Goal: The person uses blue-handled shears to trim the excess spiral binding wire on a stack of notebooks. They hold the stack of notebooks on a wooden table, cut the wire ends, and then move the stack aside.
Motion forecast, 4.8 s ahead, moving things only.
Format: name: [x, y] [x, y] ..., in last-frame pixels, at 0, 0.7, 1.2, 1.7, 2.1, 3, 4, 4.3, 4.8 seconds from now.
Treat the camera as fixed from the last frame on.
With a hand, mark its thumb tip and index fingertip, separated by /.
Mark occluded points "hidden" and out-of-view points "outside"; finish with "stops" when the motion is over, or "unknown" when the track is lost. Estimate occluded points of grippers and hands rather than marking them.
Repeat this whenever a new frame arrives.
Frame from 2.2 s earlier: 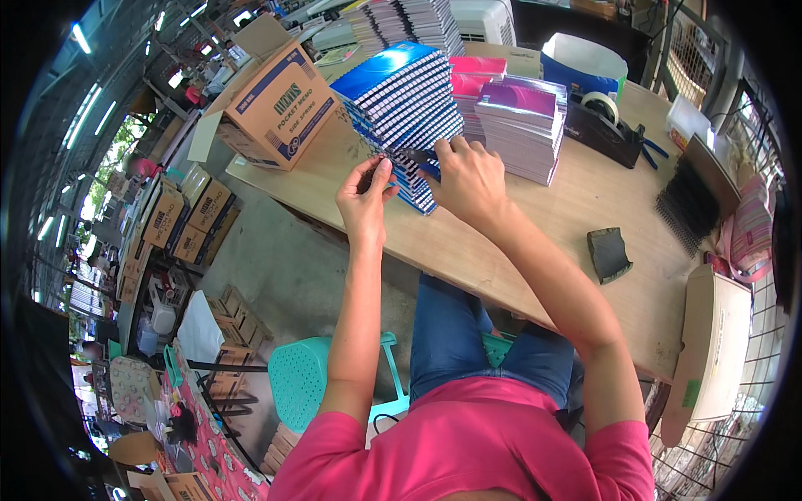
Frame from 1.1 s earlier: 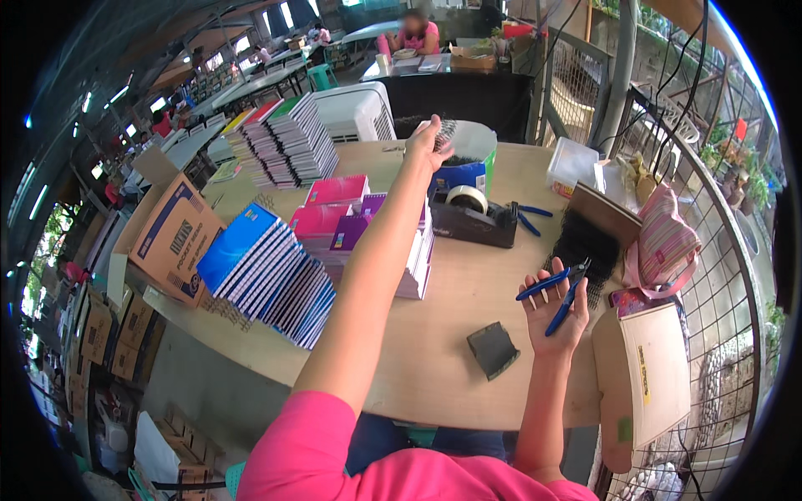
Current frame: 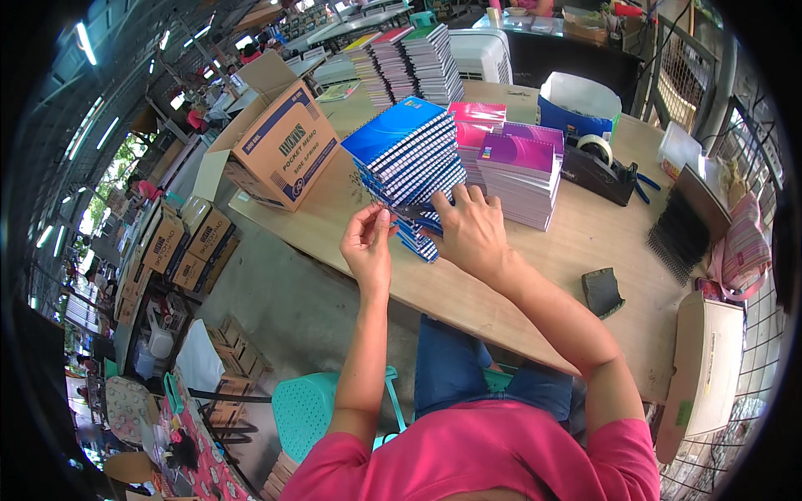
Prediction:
blue-handled shears: [424, 217] [430, 210] [425, 204] [424, 207] [425, 207] [424, 206] [424, 199] [417, 190] [413, 184]
left hand: [384, 211]/[382, 206] [384, 212]/[381, 205] [383, 205]/[381, 197] [384, 207]/[380, 200] [379, 208]/[376, 200] [379, 203]/[377, 194] [375, 197]/[374, 189] [377, 190]/[375, 182] [373, 184]/[372, 179]
right hand: [428, 232]/[442, 203] [433, 226]/[450, 199] [446, 215]/[448, 203] [438, 219]/[446, 197] [445, 221]/[446, 199] [439, 219]/[448, 198] [444, 213]/[450, 197] [434, 201]/[443, 186] [418, 201]/[442, 179]

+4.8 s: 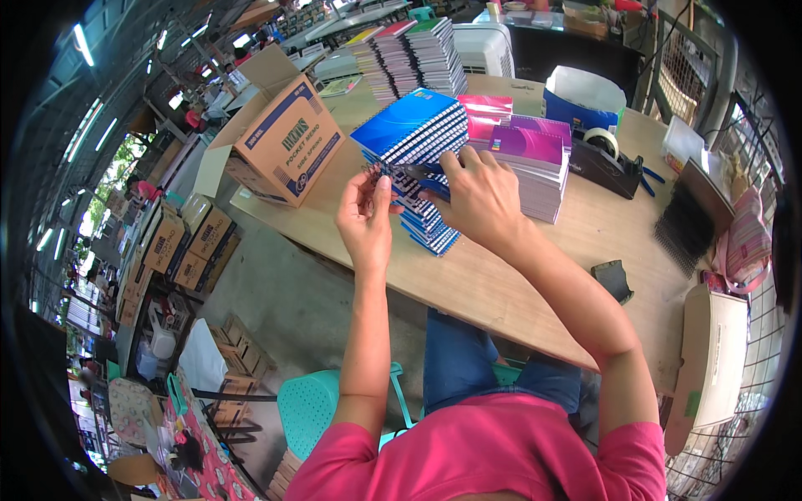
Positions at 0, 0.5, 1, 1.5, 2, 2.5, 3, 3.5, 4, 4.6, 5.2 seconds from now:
blue-handled shears: [425, 175] [423, 171] [418, 173] [422, 172] [417, 172] [627, 203] [694, 245] [706, 263] [697, 256] [647, 234] [435, 190]
left hand: [384, 176]/[382, 170] [378, 172]/[375, 164] [379, 175]/[369, 159] [385, 180]/[374, 156] [379, 176]/[376, 164] [545, 164]/[546, 150] [614, 78]/[590, 49] [590, 59]/[581, 43] [685, 22]/outside [488, 377]/[515, 329] [388, 111]/[379, 84]
right hand: [430, 193]/[454, 171] [427, 192]/[451, 163] [445, 186]/[450, 174] [453, 185]/[452, 171] [429, 188]/[447, 164] [648, 192]/[616, 176] [711, 249]/[687, 214] [723, 273]/[703, 228] [720, 265]/[692, 216] [653, 246]/[640, 195] [435, 216]/[447, 171]

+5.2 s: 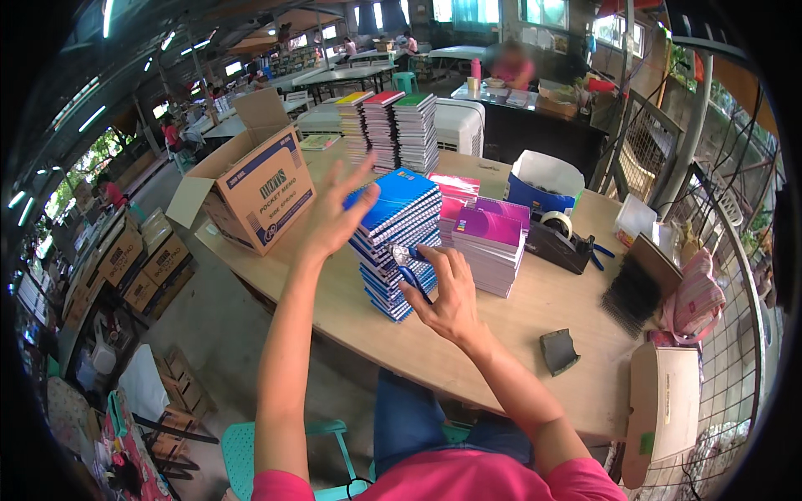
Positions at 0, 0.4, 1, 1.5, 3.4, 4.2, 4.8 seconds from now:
blue-handled shears: [409, 264] [397, 261] [391, 276] [392, 267] [398, 276] stops
left hand: [378, 187]/[372, 158] [384, 199]/[386, 184] stops
right hand: [405, 287]/[421, 248] [394, 281]/[412, 243] [396, 267]/[387, 277] [391, 288]/[408, 255] [396, 293]/[410, 271] stops

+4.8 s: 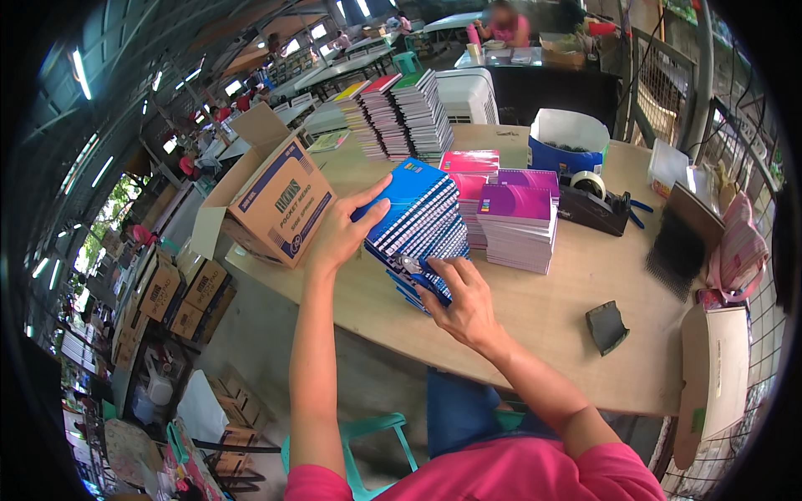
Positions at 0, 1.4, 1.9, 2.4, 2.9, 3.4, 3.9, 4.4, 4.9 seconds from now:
blue-handled shears: [420, 273] [424, 281] [422, 286] [431, 296] [430, 283] [480, 310] [527, 301] stops
left hand: [386, 203]/[387, 180] [387, 203]/[390, 180] [388, 203]/[390, 180] [389, 204]/[391, 181] [389, 204]/[390, 181] [383, 205]/[385, 181] [376, 203]/[377, 180] [377, 203]/[380, 179] [364, 200]/[378, 178]
right hand: [421, 293]/[431, 262] [428, 297]/[439, 268] [423, 305]/[434, 275] [429, 290]/[426, 291] [429, 301]/[440, 275] [478, 305]/[470, 300] [535, 288]/[519, 295] stops

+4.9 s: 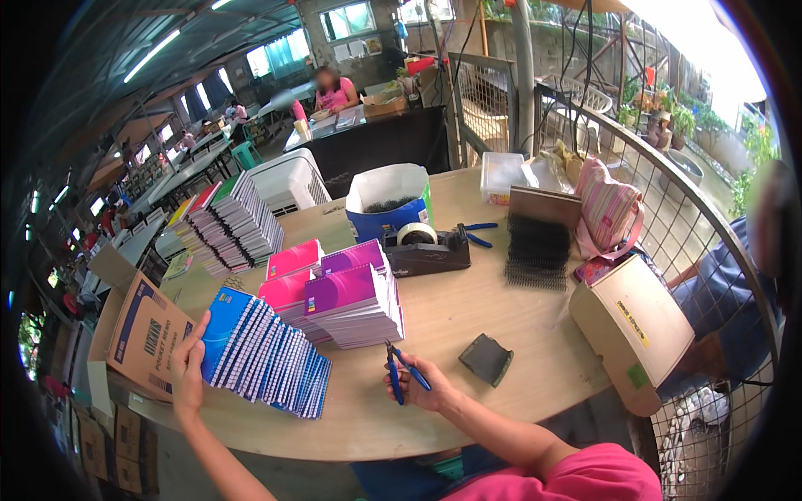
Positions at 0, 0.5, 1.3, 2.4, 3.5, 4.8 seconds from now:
blue-handled shears: [399, 368] [400, 369] [400, 366] [380, 371] [407, 376] [328, 399]
left hand: [199, 341]/[206, 314] [198, 341]/[203, 316] [155, 365]/[167, 331] [237, 386]/[243, 379] [252, 398]/[254, 390] [188, 347]/[181, 319]
right hand: [403, 355]/[390, 368] [404, 356]/[392, 369] [408, 353]/[394, 368] [389, 348]/[383, 369] [411, 360]/[400, 373] [330, 413]/[328, 383]

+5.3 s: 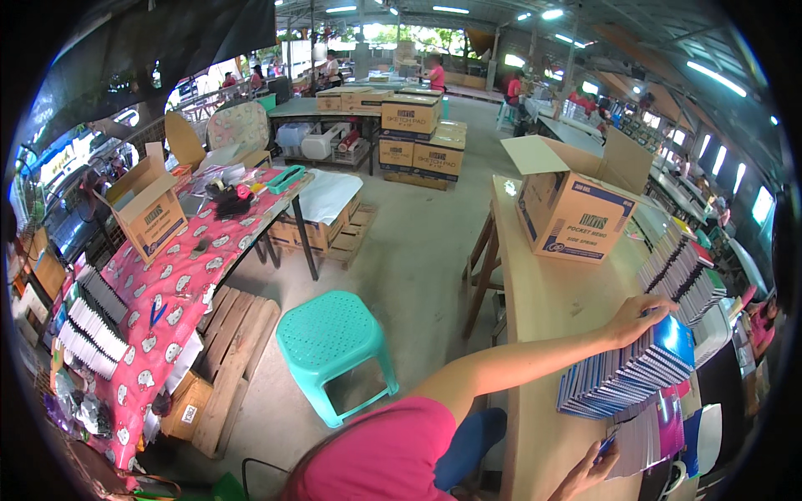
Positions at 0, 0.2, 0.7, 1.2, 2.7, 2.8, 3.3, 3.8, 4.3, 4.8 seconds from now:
blue-handled shears: [606, 447] [605, 451] [606, 451] [607, 449] [597, 403] [599, 401] [604, 394] [608, 392] [601, 400] [598, 397]
stack of blue spiral notebooks: [630, 368] [637, 371] [636, 367] [658, 368] [656, 386] [656, 383] [657, 374] [655, 369] [650, 368] [658, 370]
left hand: [668, 310]/[672, 310] [666, 309]/[673, 302] [654, 301]/[662, 305] [654, 285]/[659, 250] [657, 310]/[663, 314] [657, 308]/[661, 313] [653, 313]/[660, 314] stops
right hand: [595, 442]/[608, 441] [596, 447]/[611, 442] [595, 450]/[608, 448] [601, 449]/[611, 448] [582, 407]/[609, 408] [583, 405]/[610, 407] [589, 398]/[614, 400] [594, 395]/[615, 398] [588, 403]/[614, 404] [591, 398]/[599, 399]

